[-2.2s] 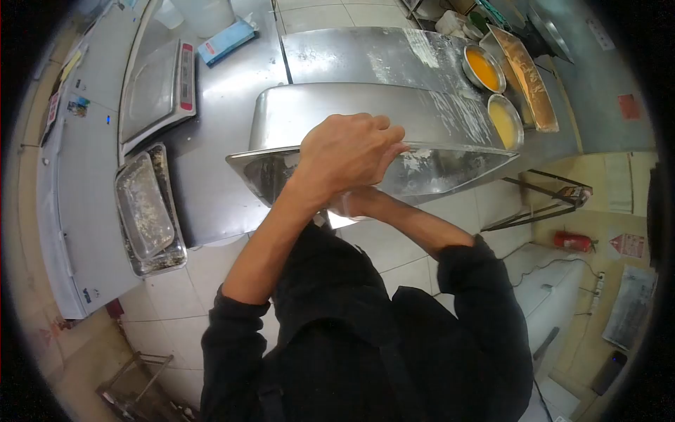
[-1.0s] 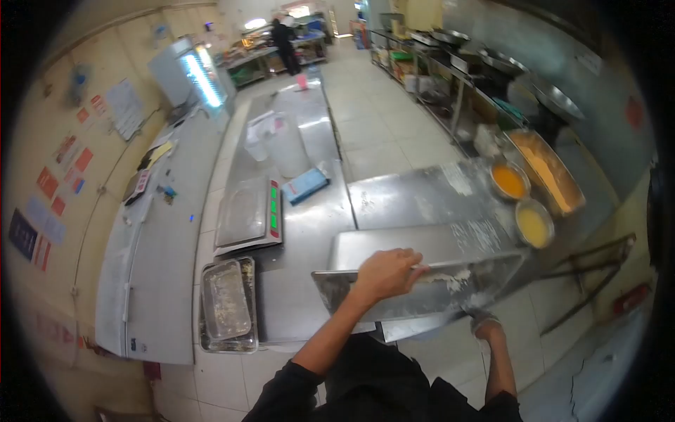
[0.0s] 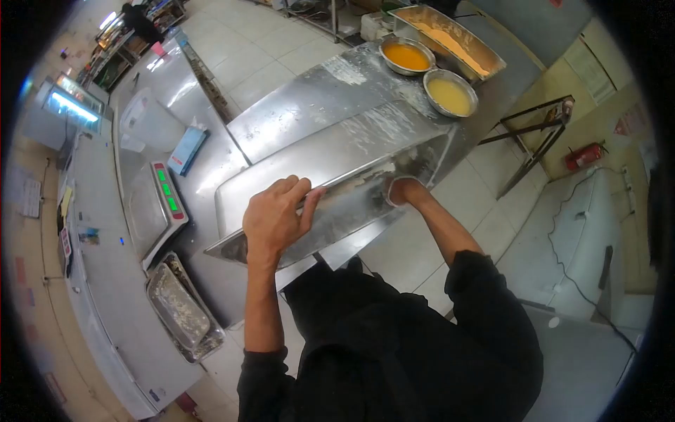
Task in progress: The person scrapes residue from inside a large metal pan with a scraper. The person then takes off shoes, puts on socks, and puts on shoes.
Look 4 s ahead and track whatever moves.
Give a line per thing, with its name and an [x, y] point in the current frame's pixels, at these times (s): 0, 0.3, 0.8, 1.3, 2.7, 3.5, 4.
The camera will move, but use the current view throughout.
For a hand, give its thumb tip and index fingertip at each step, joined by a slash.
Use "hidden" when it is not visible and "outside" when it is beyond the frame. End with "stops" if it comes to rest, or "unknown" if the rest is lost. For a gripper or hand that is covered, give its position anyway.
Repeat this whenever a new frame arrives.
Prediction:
large deep metal pan: [337, 188] [332, 188] [339, 197] [363, 191] [278, 143] [287, 142] [296, 134]
metal scraper with dark handle: [382, 188] [378, 196] [405, 211] [415, 208] [403, 216] [344, 228] [277, 196]
left hand: [319, 189]/[303, 195] [318, 188]/[302, 193] [327, 200]/[303, 193] [367, 191]/[345, 179] [165, 119]/[149, 105] [198, 100]/[194, 72] [213, 95]/[221, 65]
right hand: [386, 192]/[388, 190] [386, 196]/[387, 194] [408, 216]/[412, 213] [423, 221]/[421, 208] [407, 235]/[407, 215] [362, 242]/[346, 228] [304, 216]/[291, 206]

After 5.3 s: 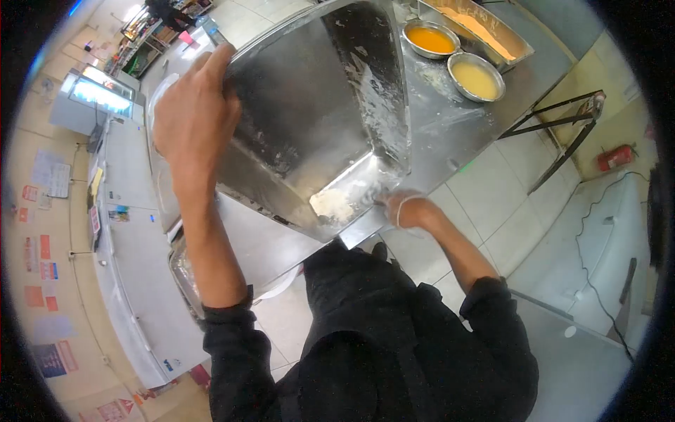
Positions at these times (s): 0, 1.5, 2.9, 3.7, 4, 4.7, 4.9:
large deep metal pan: [311, 116] [259, 122] [256, 140] [250, 152] [252, 148] [267, 151] [265, 153]
metal scraper with dark handle: [374, 200] [345, 196] [347, 207] hidden hidden hidden hidden
left hand: [216, 87]/[226, 54] [221, 83]/[224, 84] [221, 81]/[216, 87] [213, 85]/[209, 91] [219, 87]/[214, 94] [227, 88]/[221, 94] [226, 82]/[217, 83]
right hand: [394, 212]/[392, 210] [355, 203]/[360, 201] [353, 211]/[359, 205] [331, 203]/[333, 198] [332, 210]/[334, 202] [337, 216]/[338, 210] [341, 216]/[344, 209]

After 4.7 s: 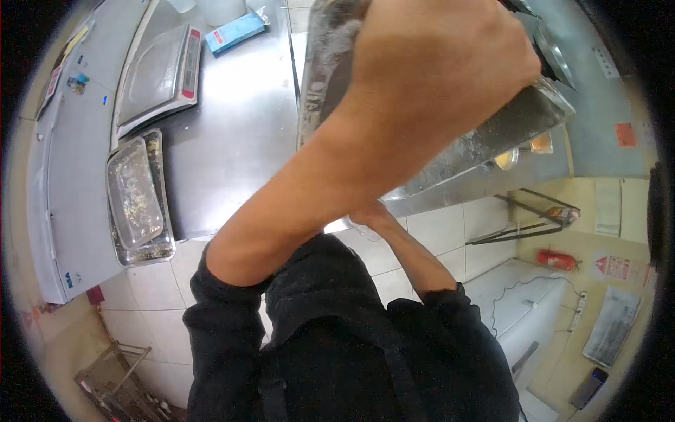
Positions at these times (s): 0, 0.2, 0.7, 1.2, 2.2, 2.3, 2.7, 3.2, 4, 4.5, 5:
large deep metal pan: [448, 142] [439, 139] [442, 139] [432, 143] [431, 151] [427, 144] [427, 139] [441, 137] [438, 133] [422, 127] [398, 119]
metal scraper with dark handle: hidden hidden hidden [401, 210] [356, 207] [352, 207] [333, 206] [395, 191] [379, 203] [372, 205] [364, 191]
left hand: [462, 35]/[458, 34] [470, 31]/[480, 28] [465, 39]/[474, 32] [475, 40]/[479, 34] [520, 46]/[510, 40] [489, 45]/[478, 41] [482, 39]/[471, 36] [479, 32]/[466, 30] [477, 33]/[469, 35] [332, 126]/[272, 89] [307, 178]/[292, 173]
right hand: [337, 197]/[337, 189] [339, 198]/[340, 191] [334, 196]/[341, 183] [393, 210]/[391, 198] [329, 213]/[323, 198] [325, 204]/[319, 191] [331, 209]/[321, 197] [403, 208]/[401, 203] [386, 209]/[378, 200] [373, 219]/[372, 206] [364, 206]/[362, 196]

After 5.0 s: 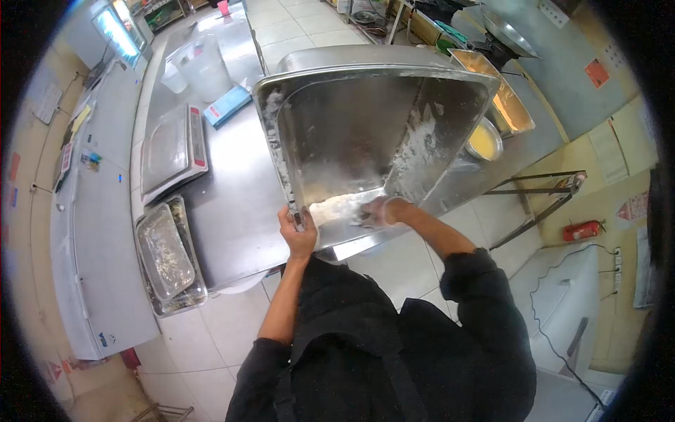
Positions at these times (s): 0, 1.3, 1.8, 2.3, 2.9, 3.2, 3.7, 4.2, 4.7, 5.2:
large deep metal pan: [364, 142] [383, 134] [380, 131] [379, 129] [387, 129] [360, 132] [363, 170] [362, 161] [350, 156] [349, 154]
metal scraper with dark handle: [361, 214] [365, 221] [354, 235] [345, 223] [346, 217] [356, 220] [336, 220] [335, 224] [324, 211] [328, 199]
left hand: [305, 208]/[292, 206] [312, 222]/[301, 202] [313, 222]/[301, 201] [315, 224]/[303, 203] [315, 234]/[305, 218] [275, 193]/[278, 161] [294, 156]/[315, 133] [313, 173]/[335, 145] [310, 165]/[330, 146] [309, 164]/[329, 146]
right hand: [363, 226]/[361, 219] [387, 239]/[364, 220] [370, 240]/[359, 234] [356, 233]/[359, 233] [356, 226]/[356, 217] [361, 226]/[362, 216] [354, 231]/[349, 220] [349, 235]/[348, 235] [338, 214]/[336, 212] [345, 200]/[346, 199]

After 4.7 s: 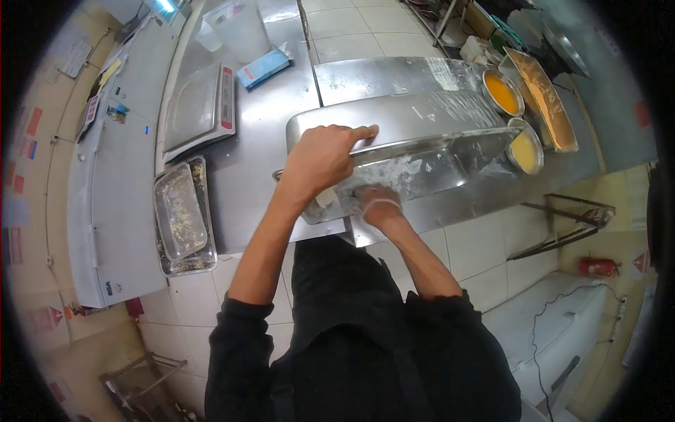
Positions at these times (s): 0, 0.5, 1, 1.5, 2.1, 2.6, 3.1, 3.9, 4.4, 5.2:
large deep metal pan: [390, 148] [389, 145] [387, 145] [383, 142] [389, 142] [396, 138] [395, 138] [389, 134] [394, 134] [394, 157]
metal scraper with dark handle: [351, 196] [358, 184] [363, 178] [382, 183] [397, 190] [418, 191] [431, 175] [422, 163] hidden hidden
left hand: [344, 150]/[370, 132] [343, 149]/[369, 132] [344, 155]/[371, 133] [346, 149]/[370, 133] [350, 151]/[377, 132] [352, 147]/[376, 130] [352, 147]/[376, 129] [359, 142]/[376, 128] [358, 140]/[384, 125] [361, 144]/[385, 125]
right hand: [366, 202]/[364, 199] [376, 188]/[377, 187] [378, 183]/[381, 180] [393, 194]/[396, 191] [404, 197]/[405, 193] [424, 195]/[426, 193] [430, 182]/[436, 179] [427, 165]/[430, 164] [430, 163]/[428, 162] [425, 158]/[423, 155]

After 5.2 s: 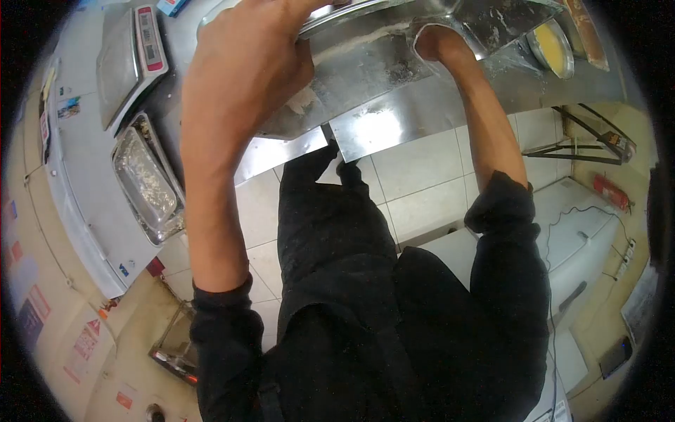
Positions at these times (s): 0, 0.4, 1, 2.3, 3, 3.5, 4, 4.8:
large deep metal pan: [369, 47] [368, 40] [370, 37] [375, 35] [375, 35] [375, 34] [374, 33] [364, 37]
left hand: [294, 36]/outside [289, 39]/outside [301, 35]/outside [291, 37]/outside [297, 28]/outside [294, 33]/outside [298, 35]/outside [265, 156]/[267, 145]
right hand: [425, 39]/[421, 36] [421, 39]/[418, 35] [416, 34]/[413, 31] [412, 36]/[411, 32] [409, 35]/[408, 31] [409, 36]/[407, 31] [407, 35]/[406, 31] [416, 64]/[425, 49]

